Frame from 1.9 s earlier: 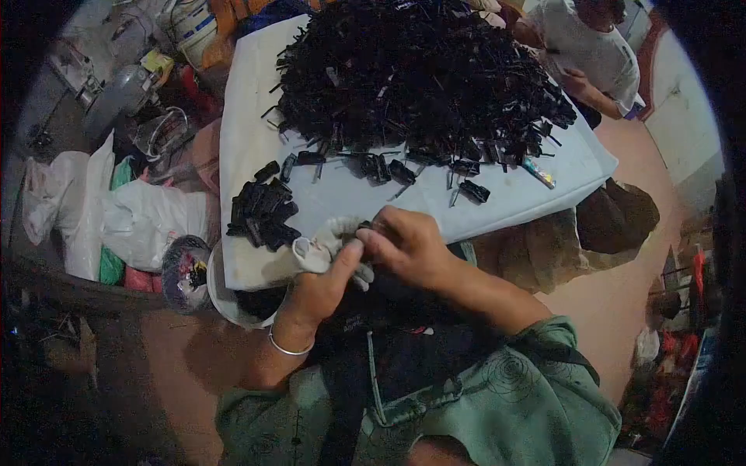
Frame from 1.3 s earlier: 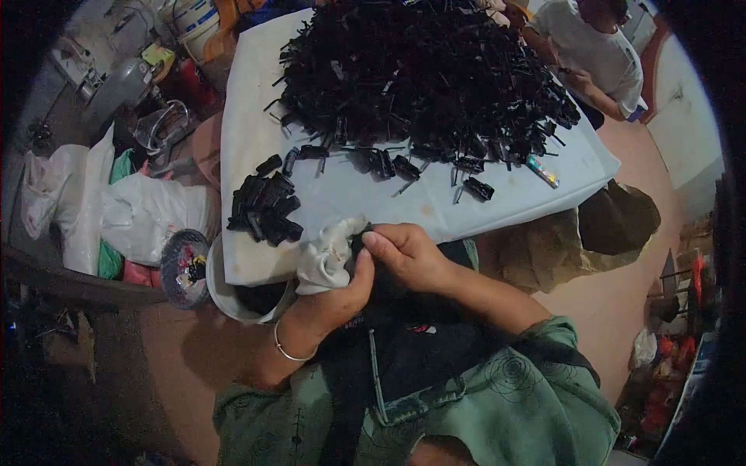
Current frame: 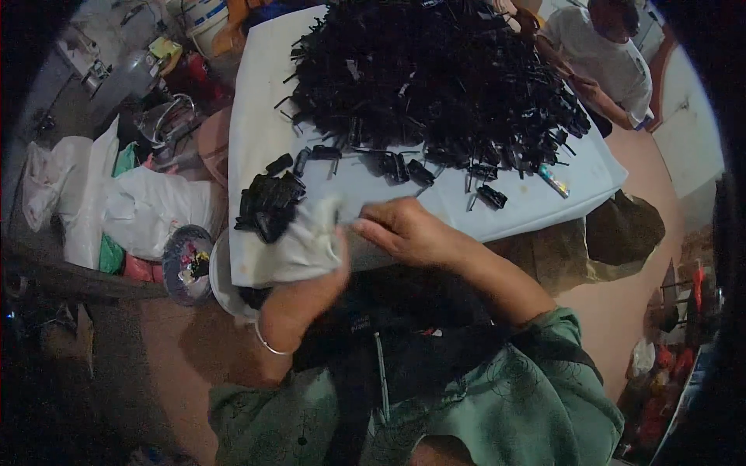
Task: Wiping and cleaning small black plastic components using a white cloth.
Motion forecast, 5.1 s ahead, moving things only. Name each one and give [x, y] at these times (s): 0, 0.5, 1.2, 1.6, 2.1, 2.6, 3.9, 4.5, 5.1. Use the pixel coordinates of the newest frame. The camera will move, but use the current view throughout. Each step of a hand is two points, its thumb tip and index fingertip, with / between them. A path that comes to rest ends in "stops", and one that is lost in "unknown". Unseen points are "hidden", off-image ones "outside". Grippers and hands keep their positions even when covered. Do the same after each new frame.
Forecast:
white cloth: [305, 242] [269, 240] [333, 248] [344, 253] [343, 265] [353, 254] [352, 226] [359, 246] [337, 234]
black plastic component: [325, 153] [353, 174] [377, 235] [385, 238] [384, 244] [382, 247] [339, 197] stops
black plastic component: [421, 174] [421, 174] [421, 174] [421, 174] [421, 174] [421, 174] [384, 213] [398, 237] [369, 224]
left hand: [334, 233]/[330, 204] [307, 225]/[299, 198] [370, 241]/[370, 229] [383, 253]/[383, 237] [378, 258]/[371, 233] [389, 259]/[384, 230] [391, 221]/[383, 206] [404, 252]/[400, 227] [378, 236]/[374, 216]
right hand: [359, 228]/[372, 229] [387, 181]/[394, 182] [386, 285]/[397, 265] [395, 237]/[403, 245] [380, 246]/[380, 259] [406, 247]/[405, 241] [418, 246]/[408, 232] [410, 230]/[419, 233] [396, 237]/[402, 240]

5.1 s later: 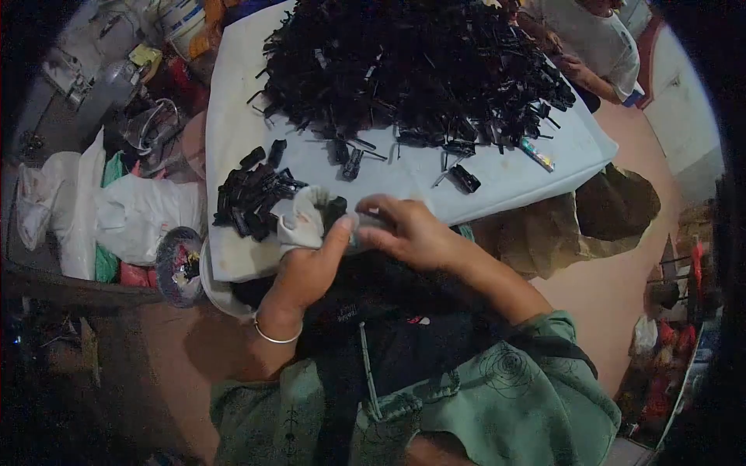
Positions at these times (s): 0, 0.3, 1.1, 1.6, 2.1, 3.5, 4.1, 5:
white cloth: [305, 223] [308, 224] [317, 234] [252, 208] [323, 235] [301, 222] [315, 234] [269, 225]
black plastic component: [336, 210] [331, 206] [344, 218] [281, 187] [299, 208] stops
black plastic component: [352, 164] [352, 164] [352, 164] [356, 159] [366, 238] [326, 209] [344, 222] [299, 200]
black plastic component: [337, 151] [337, 151] [337, 151] [337, 151] [337, 151] [337, 151] [337, 151] [346, 175]
left hand: [347, 221]/[342, 201] [340, 217]/[336, 193] [341, 242]/[340, 220] [285, 190]/[279, 163] [354, 227]/[367, 216] [337, 219]/[330, 199] [344, 237]/[349, 219] [300, 213]/[296, 195]
right hand: [367, 221]/[374, 223] [380, 228]/[377, 219] [350, 223]/[359, 232] [352, 187]/[354, 170] [380, 230]/[369, 223] [372, 236]/[369, 223] [361, 233]/[368, 235] [346, 193]/[342, 178]

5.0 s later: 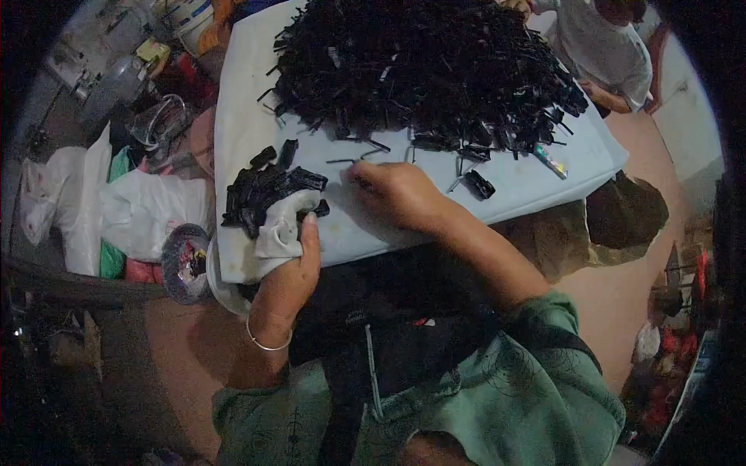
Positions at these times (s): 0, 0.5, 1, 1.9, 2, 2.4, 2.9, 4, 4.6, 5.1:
white cloth: [281, 230] [335, 238] [348, 250] [342, 254] [342, 256] [324, 230] [340, 241] [362, 251] [376, 248] [359, 236]
black plastic component: [361, 179] [386, 236] [390, 238] [381, 237] [379, 237] [353, 219] [374, 233] [397, 240] hidden hidden
black plastic component: [479, 184] [479, 184] [479, 184] [479, 184] [479, 184] [479, 184] [479, 184] [479, 184] [435, 236] [406, 226]
left hand: [313, 217]/[310, 199] [379, 245]/[379, 218] [390, 254]/[389, 235] [374, 250]/[371, 224] [376, 248]/[371, 220] [359, 234]/[355, 215] [374, 248]/[376, 227] [383, 261]/[395, 238] [412, 253]/[415, 221] [398, 237]/[398, 221]
right hand: [360, 197]/[356, 182] [392, 256]/[386, 242] [387, 235]/[401, 231] [379, 237]/[386, 253] [380, 234]/[384, 252] [394, 247]/[392, 235] [390, 241]/[396, 244] [396, 245]/[399, 255] [437, 249]/[440, 228] [406, 247]/[419, 237]

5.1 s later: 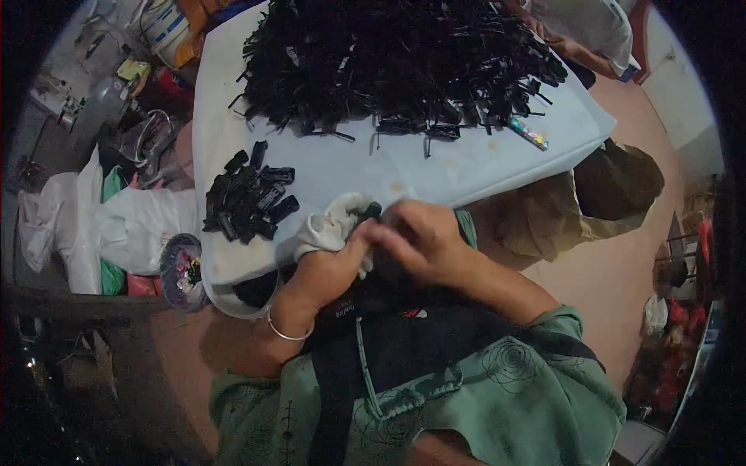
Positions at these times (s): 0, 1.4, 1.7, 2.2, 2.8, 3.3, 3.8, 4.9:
white cloth: [330, 227] [324, 230] [333, 241] [277, 213] [336, 219] [336, 236] [315, 216] [256, 207]
black plastic component: [371, 213] [352, 219] [360, 224] hidden hidden hidden hidden hidden
black plastic component: [444, 132] [444, 132] [444, 132] [447, 137] [379, 199] [372, 213] [341, 196] hidden
left hand: [368, 225]/[368, 210] [359, 231]/[363, 211] [360, 242]/[356, 217] [311, 200]/[309, 160] [373, 216]/[372, 196] [367, 231]/[369, 210] [346, 208]/[343, 196] [291, 197]/[278, 161]
right hand: [374, 235]/[387, 223] [373, 231]/[379, 234] [366, 230]/[377, 241] [447, 154]/[447, 127] [380, 218]/[392, 212] [370, 213]/[377, 229] [383, 220]/[380, 206] [377, 166]/[391, 166]

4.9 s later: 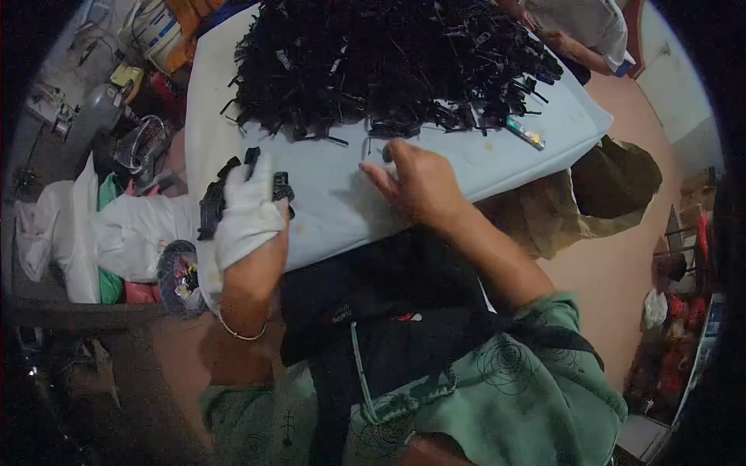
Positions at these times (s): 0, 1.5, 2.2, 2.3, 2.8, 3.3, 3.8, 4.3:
white cloth: [248, 217] [315, 228] [311, 225] [310, 227] [306, 232] stops
black plastic component: [393, 128] [354, 206] [349, 202] [348, 205] [343, 209] [342, 209] [335, 215] [333, 218]
left hand: [283, 205]/[269, 169] [356, 224]/[350, 203] [352, 221]/[347, 200] [352, 222]/[345, 202] [350, 232]/[345, 213] [349, 228]/[337, 209] [336, 228]/[336, 203] [337, 233]/[333, 211]
right hand: [370, 170]/[384, 169] [360, 205]/[366, 225] [355, 211]/[360, 233] [355, 211]/[361, 233] [354, 217]/[356, 236] [360, 215]/[361, 228] [357, 225]/[357, 219] [344, 224]/[353, 235]

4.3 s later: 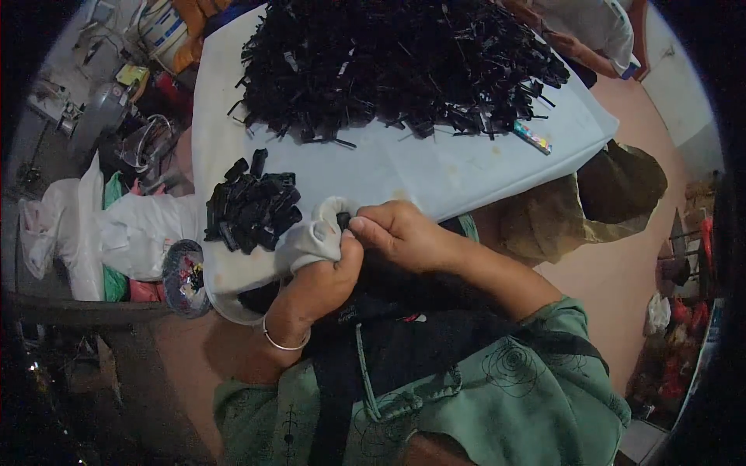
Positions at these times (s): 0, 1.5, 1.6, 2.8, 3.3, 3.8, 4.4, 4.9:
white cloth: [315, 235] [317, 227] [317, 228] [314, 216] [329, 230] [319, 229] [267, 207] [325, 205]
black plastic component: hidden [356, 203] [357, 204] [345, 204] [362, 221] [349, 218] [325, 191] [308, 172]
left hand: [347, 235]/[343, 213] [355, 219]/[354, 204] [356, 221]/[354, 205] [340, 216]/[341, 191] [364, 238]/[366, 201] [353, 233]/[352, 205] [296, 198]/[292, 166] [365, 207]/[372, 169]
right hand: [354, 227]/[362, 237] [367, 213]/[379, 216] [366, 215]/[377, 218] [391, 222]/[388, 216] [367, 224]/[375, 231] [364, 226]/[372, 234] [364, 151]/[375, 153] [393, 201]/[394, 183]

